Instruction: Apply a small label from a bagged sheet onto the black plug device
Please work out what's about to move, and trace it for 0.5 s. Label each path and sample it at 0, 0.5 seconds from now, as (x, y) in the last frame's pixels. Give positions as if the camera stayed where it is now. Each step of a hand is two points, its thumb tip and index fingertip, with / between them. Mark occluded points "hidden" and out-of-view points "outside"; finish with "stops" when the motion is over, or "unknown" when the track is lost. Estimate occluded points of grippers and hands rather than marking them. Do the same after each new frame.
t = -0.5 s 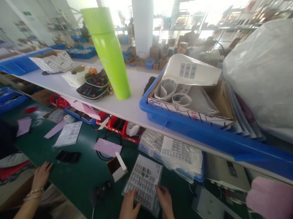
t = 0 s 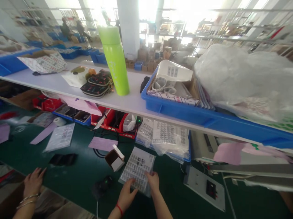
right hand: (144, 171)/(147, 173) (139, 170)/(142, 168)

